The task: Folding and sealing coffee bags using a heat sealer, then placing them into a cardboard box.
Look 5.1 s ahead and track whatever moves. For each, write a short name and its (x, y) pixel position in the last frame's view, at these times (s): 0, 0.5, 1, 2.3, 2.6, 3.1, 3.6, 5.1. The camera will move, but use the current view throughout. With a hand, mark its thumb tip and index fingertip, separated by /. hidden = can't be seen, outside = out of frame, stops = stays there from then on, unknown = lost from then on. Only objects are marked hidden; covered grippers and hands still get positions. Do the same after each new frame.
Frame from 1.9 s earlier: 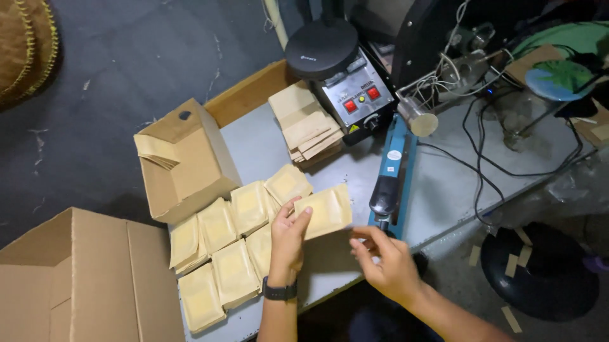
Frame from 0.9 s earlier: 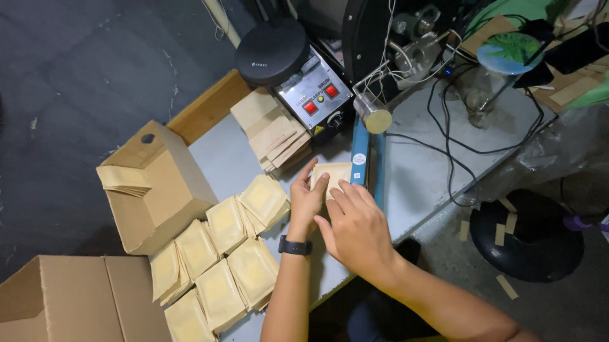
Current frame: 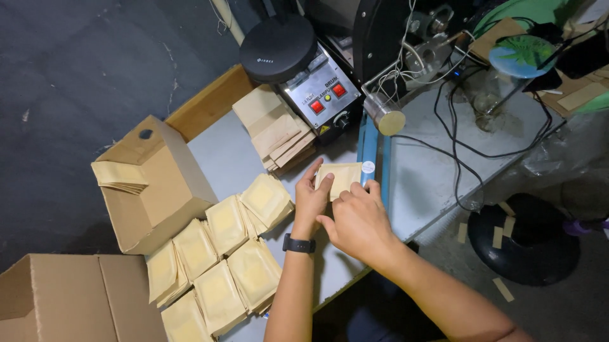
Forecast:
left hand: (328, 175)/(318, 158) (327, 172)/(317, 158) (325, 175)/(323, 167) (330, 183)/(321, 168) (330, 183)/(322, 168) (330, 183)/(320, 168) (330, 183)/(321, 169) (334, 194)/(322, 169)
right hand: (322, 221)/(343, 215) (325, 223)/(343, 216) (324, 226)/(342, 218) (322, 225)/(340, 218) (323, 225)/(340, 218) (323, 225)/(340, 219) (324, 227)/(340, 217) (322, 216)/(332, 209)

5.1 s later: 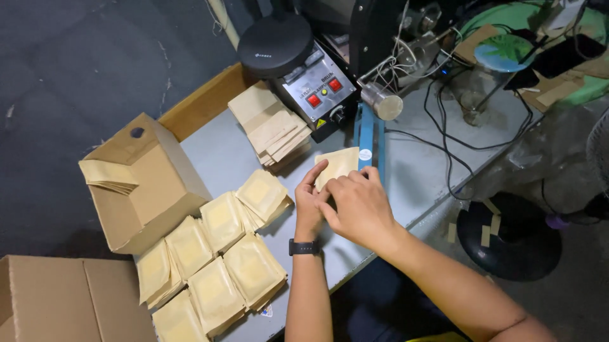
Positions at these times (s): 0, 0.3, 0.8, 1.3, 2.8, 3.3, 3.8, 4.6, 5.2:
kraft paper coffee sachet: (338, 165) (338, 169) (338, 169) (340, 169) (340, 168) (341, 168) (339, 168) (305, 207) (323, 268)
blue heat sealer: (368, 162) (368, 165) (367, 166) (371, 167) (371, 165) (371, 164) (369, 164) (381, 154) (381, 154)
left hand: (332, 184)/(319, 161) (334, 187)/(324, 162) (331, 180)/(322, 158) (328, 179)/(319, 156) (328, 181)/(319, 158) (328, 182)/(319, 158) (330, 182)/(320, 160) (296, 231)/(266, 222) (297, 286)/(290, 278)
right hand: (322, 204)/(331, 196) (323, 203)/(332, 197) (321, 210)/(331, 189) (324, 220)/(336, 201) (323, 218)/(337, 205) (323, 218)/(337, 205) (324, 220)/(337, 206) (314, 228)/(314, 204) (305, 252)/(302, 255)

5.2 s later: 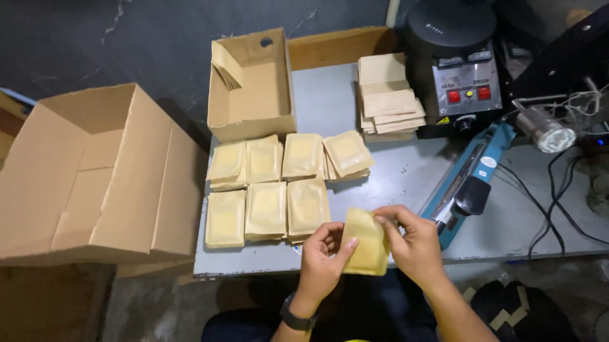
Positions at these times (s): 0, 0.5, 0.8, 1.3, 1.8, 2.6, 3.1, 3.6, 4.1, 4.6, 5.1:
kraft paper coffee sachet: (365, 243) (363, 251) (364, 225) (346, 208) (349, 215) stops
kraft paper coffee sachet: hidden hidden hidden hidden hidden (230, 64) (233, 66) (232, 71) (245, 79) (255, 146) (345, 212)
left hand: (356, 240)/(351, 231) (339, 220)/(337, 243) (349, 230)/(352, 235) (363, 252)/(359, 228) (313, 182)/(313, 171) (226, 64)/(226, 54) (228, 57)/(227, 55) (220, 63)/(222, 70) (216, 72)/(225, 73) (267, 145)/(274, 148) (339, 202)/(339, 205)
right hand: (380, 217)/(374, 218) (369, 222)/(367, 231) (375, 200)/(374, 206) (355, 223)/(351, 206) (345, 214)/(346, 196) (348, 227)/(359, 205) unknown

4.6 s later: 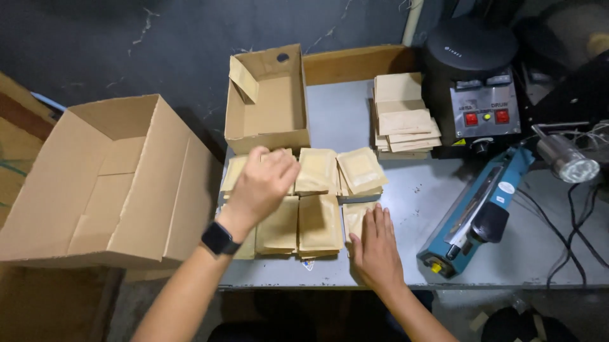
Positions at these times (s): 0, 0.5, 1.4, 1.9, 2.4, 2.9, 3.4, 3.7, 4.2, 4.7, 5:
kraft paper coffee sachet: (276, 163) (362, 233) (389, 248) (414, 208) (446, 192) (445, 191) (450, 193) (450, 192) (447, 197) stops
blue heat sealer: (481, 209) (481, 209) (481, 209) (481, 209) (476, 205) (468, 205) (461, 208) stops
left hand: (287, 163)/(294, 167) (358, 224)/(358, 227) (385, 209)/(385, 211) (399, 197)/(397, 194) (441, 185)/(438, 177) (442, 185)/(437, 175) (448, 184)/(442, 174) (449, 183)/(441, 173) (440, 181)/(436, 181) (436, 183)/(431, 188) (440, 185)/(434, 189)
right hand: (353, 235)/(369, 210) (369, 241)/(365, 232) (414, 242)/(406, 272) (442, 272)/(439, 265) (454, 206)/(473, 198) (435, 215)/(473, 193) (425, 232)/(463, 207) (424, 233)/(460, 210) (434, 223)/(459, 214) stops

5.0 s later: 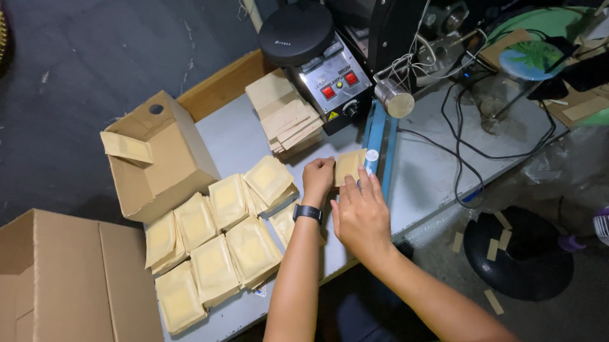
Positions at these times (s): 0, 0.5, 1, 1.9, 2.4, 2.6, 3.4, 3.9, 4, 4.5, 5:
right hand: (331, 200)/(344, 186) (333, 203)/(345, 189) (333, 204)/(345, 190) (334, 204)/(345, 191) (334, 204)/(346, 192) (334, 204)/(345, 193) (334, 205)/(345, 193) (331, 209)/(339, 200) (329, 202)/(337, 190) unknown

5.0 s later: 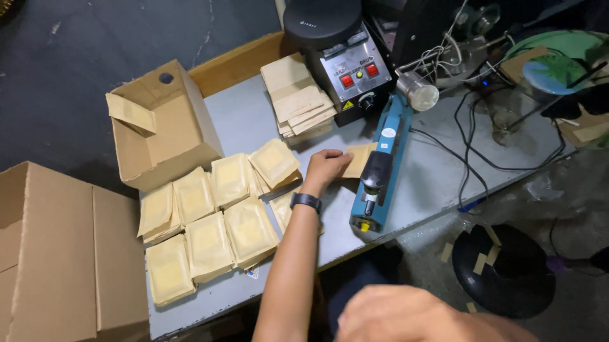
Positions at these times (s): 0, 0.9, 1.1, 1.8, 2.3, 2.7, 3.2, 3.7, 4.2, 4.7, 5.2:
left hand: (350, 155)/(343, 156) (333, 173)/(341, 155) (353, 171)/(348, 153) (344, 158)/(340, 142) (343, 160)/(343, 143) (343, 159)/(344, 142) (347, 151)/(337, 145) (346, 152)/(343, 153) stops
right hand: outside (326, 310)/(323, 293) (332, 254)/(328, 237) (328, 172)/(335, 169) (332, 181)/(347, 164) (332, 186)/(347, 163) (346, 188)/(348, 168) stops

